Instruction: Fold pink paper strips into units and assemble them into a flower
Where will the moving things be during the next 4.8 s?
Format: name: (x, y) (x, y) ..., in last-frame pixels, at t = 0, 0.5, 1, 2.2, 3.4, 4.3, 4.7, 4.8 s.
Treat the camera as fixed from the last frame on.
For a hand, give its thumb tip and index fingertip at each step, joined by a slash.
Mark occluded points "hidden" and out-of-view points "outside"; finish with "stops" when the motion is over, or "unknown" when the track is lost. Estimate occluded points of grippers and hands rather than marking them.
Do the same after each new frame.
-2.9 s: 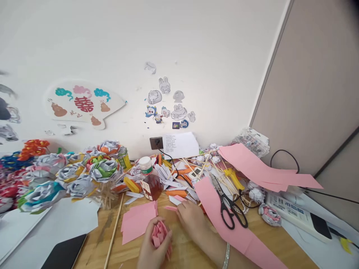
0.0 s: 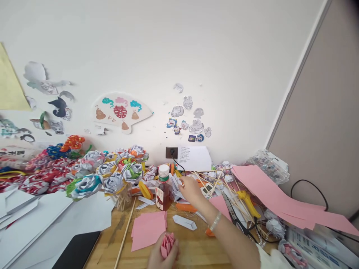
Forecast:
bunch of folded pink paper units: (167, 244) (169, 244) (170, 243) (182, 243) hidden outside stops
stack of folded white and pink paper units: hidden (175, 177) (196, 192) (192, 185) (165, 227) (177, 236) (183, 241) (183, 241)
right hand: (180, 185)/(179, 182) (176, 175)/(176, 176) (195, 185)/(191, 189) (191, 187)/(192, 187) unknown

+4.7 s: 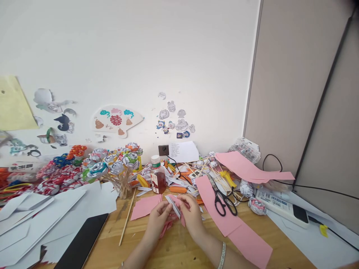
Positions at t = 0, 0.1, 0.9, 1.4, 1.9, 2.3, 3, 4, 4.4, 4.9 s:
right hand: (180, 200)/(177, 198) (181, 200)/(178, 198) (176, 206)/(174, 208) (175, 209)/(173, 207) (175, 206)/(179, 207) (175, 206)/(179, 207) (194, 203)/(192, 205) (192, 196)/(188, 196) (193, 200)/(190, 199) (189, 199)/(187, 200)

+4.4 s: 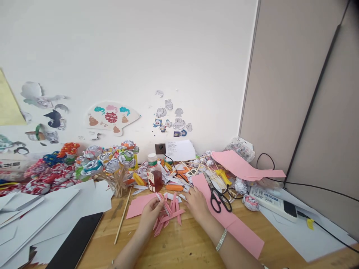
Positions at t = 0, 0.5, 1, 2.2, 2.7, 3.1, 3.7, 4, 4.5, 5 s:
folded white paper unit: (182, 197) hidden hidden hidden (171, 196) (169, 196) hidden hidden hidden hidden
folded white paper unit: (187, 194) (178, 192) hidden hidden hidden hidden hidden hidden hidden hidden
right hand: (189, 198)/(186, 197) (185, 197)/(183, 198) (173, 204)/(169, 205) (185, 204)/(174, 198) (183, 203)/(173, 205) (175, 200)/(171, 194) (174, 202)/(170, 203) (172, 203)/(170, 206) (172, 205)/(168, 206) (171, 202)/(167, 202)

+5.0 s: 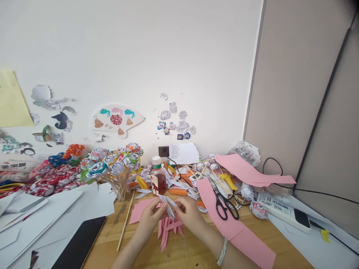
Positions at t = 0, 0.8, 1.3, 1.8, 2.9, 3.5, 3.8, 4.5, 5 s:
stack of folded white and pink paper units: (168, 207) (171, 208) (172, 208) (173, 212) (170, 216) (172, 219) (172, 219) (172, 220) (170, 223)
left hand: (170, 204)/(171, 202) (173, 206)/(174, 206) (173, 205)/(175, 205) (175, 208)/(175, 209) (174, 207)/(175, 213) (176, 210)/(177, 219) (177, 211)/(180, 222) (178, 212)/(179, 221) (178, 213)/(178, 224)
right hand: (176, 207)/(172, 207) (175, 203)/(174, 204) (177, 202)/(176, 203) (175, 208)/(173, 210) (171, 247)/(169, 196) (174, 250)/(168, 197) (174, 251)/(168, 197) (175, 256)/(168, 198) (174, 220)/(169, 198)

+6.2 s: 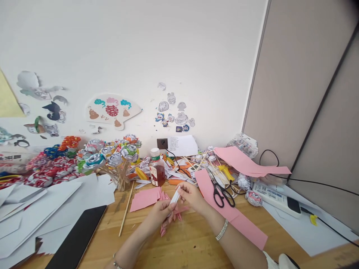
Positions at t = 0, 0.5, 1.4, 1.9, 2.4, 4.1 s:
stack of folded white and pink paper units: (174, 200) (168, 206) (159, 201) (161, 201) (162, 201) hidden
handful of folded white paper units: hidden hidden hidden hidden (169, 147) (169, 195)
left hand: (178, 201)/(175, 215) (178, 214)/(177, 214) (164, 197)/(161, 207) stops
right hand: (177, 189)/(177, 189) (168, 202)/(166, 207) (166, 172)/(166, 167) (164, 171)/(164, 170) (169, 155)/(171, 152) (174, 198)/(169, 194)

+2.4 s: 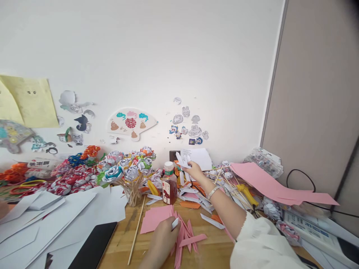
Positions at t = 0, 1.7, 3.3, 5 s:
stack of folded white and pink paper units: (175, 223) hidden (171, 216) (161, 211)
handful of folded white paper units: (183, 160) (185, 218) (183, 214) (175, 217)
right hand: (183, 169)/(184, 166) (191, 221)/(185, 216) (188, 226)/(188, 232) (201, 223)/(195, 227)

